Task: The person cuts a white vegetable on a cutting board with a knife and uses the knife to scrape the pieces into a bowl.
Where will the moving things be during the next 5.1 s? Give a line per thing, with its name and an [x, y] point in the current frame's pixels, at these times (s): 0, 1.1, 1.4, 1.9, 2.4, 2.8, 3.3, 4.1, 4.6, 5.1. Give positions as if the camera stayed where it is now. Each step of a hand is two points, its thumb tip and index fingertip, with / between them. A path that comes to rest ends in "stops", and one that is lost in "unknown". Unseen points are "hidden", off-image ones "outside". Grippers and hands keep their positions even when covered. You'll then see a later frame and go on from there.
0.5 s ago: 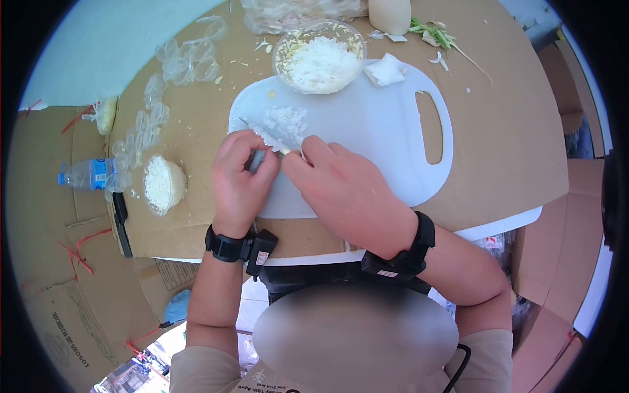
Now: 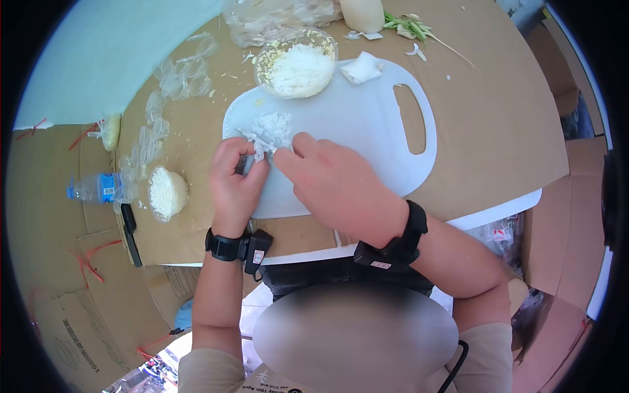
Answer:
small knife with cream handle: [268, 148] [320, 68] [323, 65] [319, 74] [320, 73] [319, 77] [317, 70] [316, 83] [328, 86] [355, 68]
left hand: [262, 158]/[255, 151] [242, 77]/[231, 75] [263, 66]/[272, 57] [291, 83]/[292, 71] [271, 70]/[276, 62] [297, 91]/[291, 80] [281, 88]/[275, 76] [321, 62]/[277, 12] [297, 47]/[254, 17] [281, 50]/[261, 40]
right hand: [308, 177]/[298, 168] [346, 105]/[342, 80] [350, 99]/[346, 78] [342, 103]/[344, 83] [343, 101]/[343, 83] [345, 105]/[346, 85] [343, 98]/[340, 85] [334, 102]/[342, 86] [354, 107]/[355, 94] [386, 92]/[384, 83]

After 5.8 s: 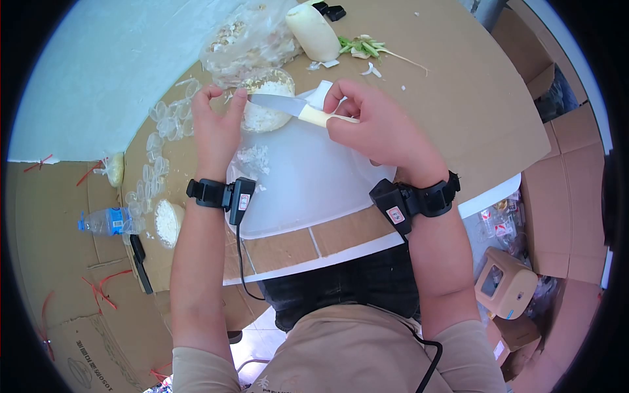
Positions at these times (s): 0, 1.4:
small knife with cream handle: [303, 111] [261, 168]
left hand: [243, 92]/[222, 93] [251, 188]/[232, 172]
right hand: [332, 127]/[332, 117] [288, 174]/[286, 164]

